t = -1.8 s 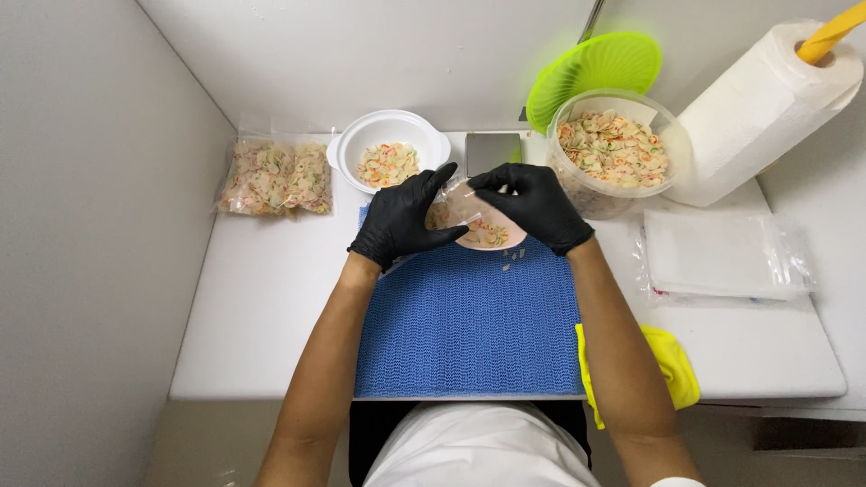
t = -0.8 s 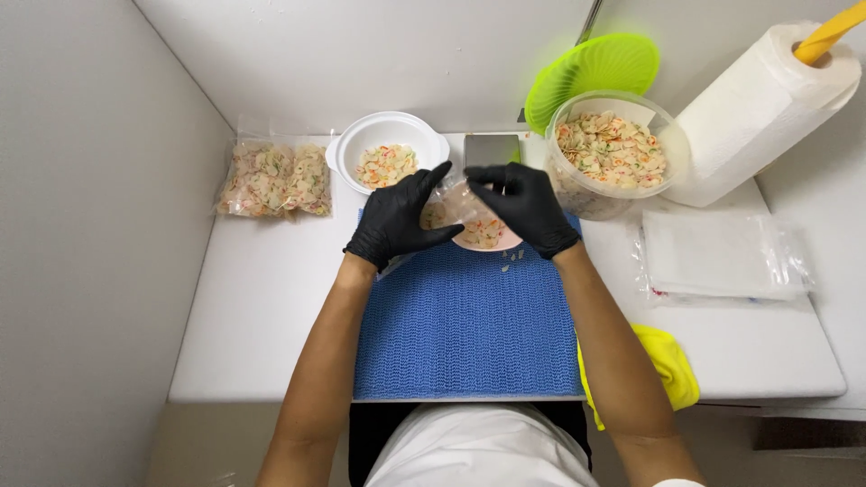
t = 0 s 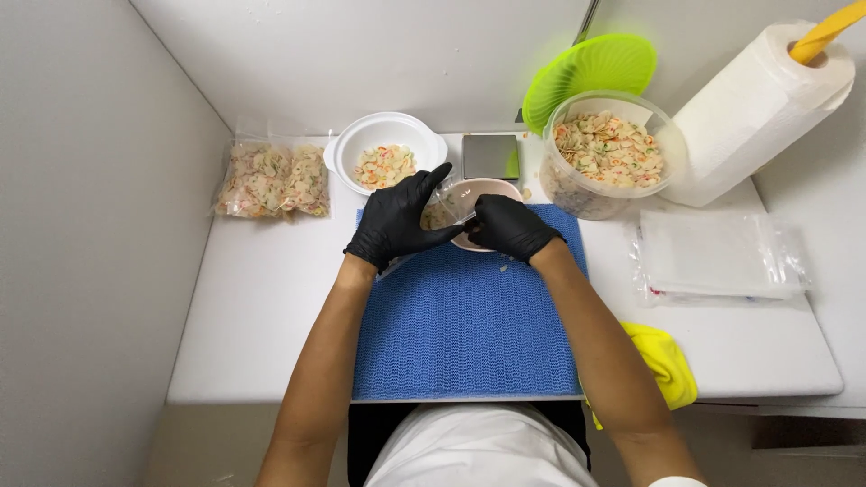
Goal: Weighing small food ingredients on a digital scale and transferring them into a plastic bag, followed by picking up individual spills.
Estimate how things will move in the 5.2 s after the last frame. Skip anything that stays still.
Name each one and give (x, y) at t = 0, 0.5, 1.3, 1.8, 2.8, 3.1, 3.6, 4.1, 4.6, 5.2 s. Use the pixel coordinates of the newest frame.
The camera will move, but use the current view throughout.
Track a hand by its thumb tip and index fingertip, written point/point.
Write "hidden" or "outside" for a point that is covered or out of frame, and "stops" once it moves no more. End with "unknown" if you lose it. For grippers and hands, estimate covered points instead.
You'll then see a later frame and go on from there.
pink plastic bowl: (482, 203) (482, 203) (482, 203) (482, 203) (483, 213) (477, 205) (472, 218) (472, 206) (474, 200) (515, 126)
clear zip bag of food flakes: (440, 214) (441, 212) (440, 213) (440, 214) (401, 208) (406, 201) (413, 206) (401, 201) (398, 203) (436, 238)
left hand: (456, 229)/(451, 164) (458, 228)/(451, 164) (456, 228)/(451, 164) (459, 229)/(451, 166) (413, 176)/(365, 129) (416, 204)/(383, 131) (434, 201)/(392, 135) (421, 192)/(350, 141) (419, 186)/(351, 136) (456, 213)/(443, 149)
right hand: (465, 236)/(478, 222) (481, 237)/(479, 228) (480, 214)/(480, 198) (476, 173)/(486, 157) (508, 189)/(507, 182) (505, 185)/(509, 175) (485, 203)/(497, 192) (492, 188)/(496, 191) (492, 187)/(496, 186) (558, 123)/(556, 116)

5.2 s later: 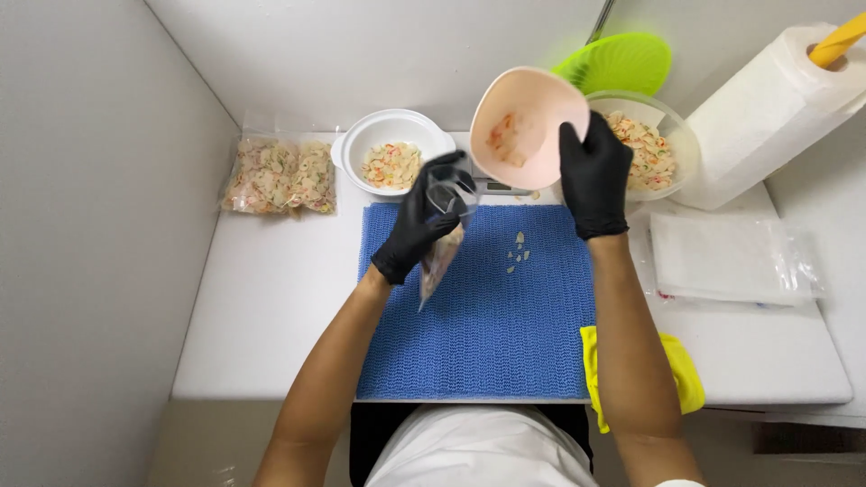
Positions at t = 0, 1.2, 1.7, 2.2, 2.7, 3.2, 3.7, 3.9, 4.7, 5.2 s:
pink plastic bowl: (528, 127) (485, 155) (529, 136) (499, 133) (507, 138) stops
clear zip bag of food flakes: (444, 238) (458, 268) (454, 261) (432, 207) (457, 204) (453, 202) (444, 204) (446, 203) (453, 192) (459, 201)
left hand: (464, 214)/(452, 149) (455, 217)/(484, 203) (412, 196)/(409, 166) (450, 210)/(396, 143) (483, 223)/(449, 161) (477, 220)/(439, 161) (467, 215)/(423, 158) (471, 214)/(427, 156) (480, 190)/(434, 149) (433, 166)/(429, 161)
right hand: (569, 125)/(568, 117) (539, 166)/(558, 155) (568, 145)/(596, 150) (522, 150)/(524, 149) (519, 152)/(535, 152) (510, 161)/(532, 145) (478, 204)/(474, 188) (480, 205)/(472, 185) (471, 185)/(476, 161) (485, 162)/(488, 159)

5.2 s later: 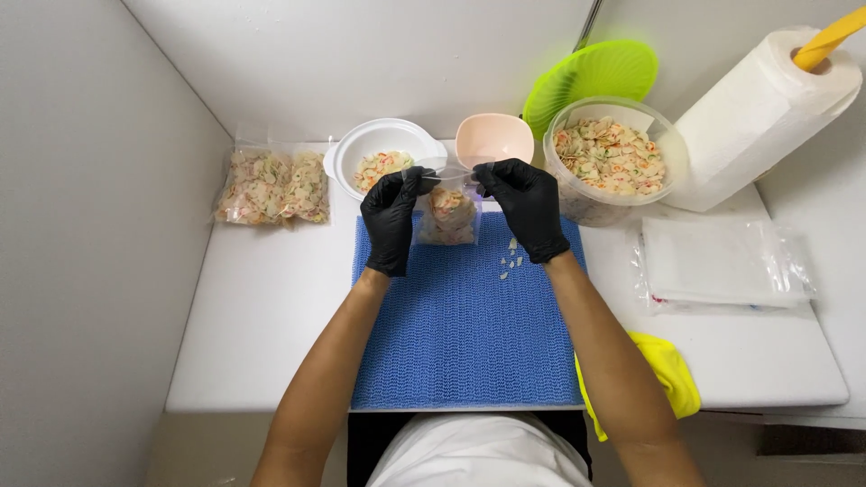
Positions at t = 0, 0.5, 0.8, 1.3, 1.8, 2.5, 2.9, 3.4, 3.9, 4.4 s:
clear zip bag of food flakes: (448, 210) (448, 212) (449, 213) (452, 222) (450, 230) (269, 164) (298, 182) (248, 157) (261, 175) (252, 175)
left hand: (421, 176)/(418, 170) (431, 177)/(423, 172) (442, 189)/(430, 175) (452, 202)/(445, 197) (448, 198)/(445, 193) (256, 101)/(258, 106) (315, 128)/(302, 132) (261, 104)/(246, 114) (261, 120)/(221, 98) (291, 167)/(269, 141)
right hand: (473, 171)/(475, 168) (462, 183)/(466, 175) (460, 188)/(464, 184) (450, 203)/(453, 195) (469, 197)/(472, 190) (479, 177)/(470, 175) (474, 184)/(470, 177) (467, 192)/(467, 186) (459, 204)/(456, 198) (454, 206)/(457, 202)

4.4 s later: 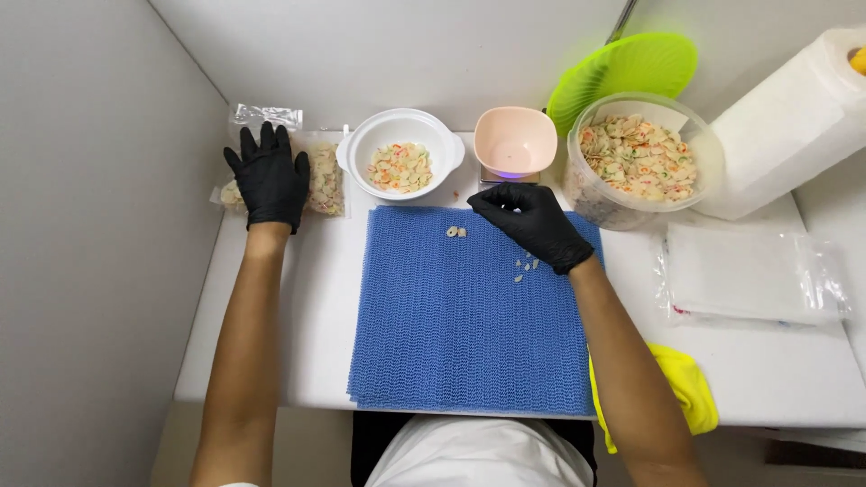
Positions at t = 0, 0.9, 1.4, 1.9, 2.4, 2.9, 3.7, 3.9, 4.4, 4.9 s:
left hand: (302, 157)/(280, 130) (559, 332)/(538, 318) (557, 322)/(545, 309) (556, 323)/(541, 310) (555, 322)/(543, 310) (556, 324)/(538, 315) (555, 320)/(546, 309) stops
right hand: (470, 208)/(472, 204) (662, 113)/(676, 106) (596, 176)/(601, 148) (591, 181)/(605, 146) (620, 146)/(630, 131) (566, 97)/(549, 99) (588, 152)/(624, 122) (561, 162)/(588, 124) (581, 169)/(598, 144) (607, 153)/(624, 120)

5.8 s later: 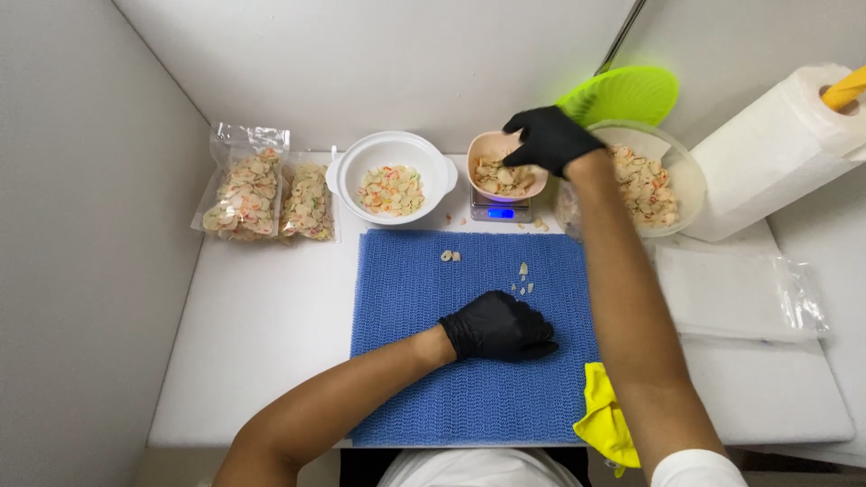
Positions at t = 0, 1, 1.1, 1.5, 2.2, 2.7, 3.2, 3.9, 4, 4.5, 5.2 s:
left hand: (554, 347)/(539, 338) (557, 346)/(549, 333) (556, 346)/(547, 333) (556, 345)/(548, 335) (556, 345)/(548, 334) (559, 346)/(536, 340) (553, 344)/(542, 333) (559, 345)/(544, 340) (560, 347)/(546, 338) (550, 346)/(542, 335) (550, 317)/(555, 305)
right hand: (506, 167)/(505, 132) (576, 208)/(589, 182) (576, 207)/(589, 182) (591, 186)/(610, 164) (605, 197)/(617, 170) (627, 172)/(631, 142) (613, 186)/(623, 156) (627, 164)/(616, 150) (618, 152)/(604, 141) (502, 173)/(489, 153) (534, 217)/(537, 201)

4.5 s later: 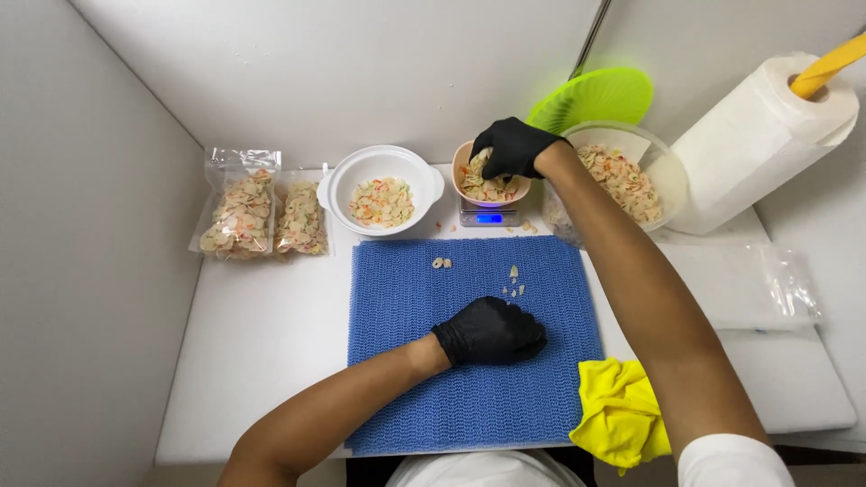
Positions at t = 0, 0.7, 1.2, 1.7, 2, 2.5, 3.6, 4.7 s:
left hand: (540, 346)/(533, 336) (533, 316)/(536, 305) (528, 341)/(517, 324) (546, 340)/(535, 325) (547, 339)/(532, 326) (543, 337)/(525, 326) stops
right hand: (485, 180)/(472, 161) (508, 221)/(509, 205) (511, 287)/(515, 293) (481, 175)/(484, 161) (482, 168)/(480, 164) (413, 162)/(413, 133) (495, 184)/(491, 176) (520, 102)/(528, 120)

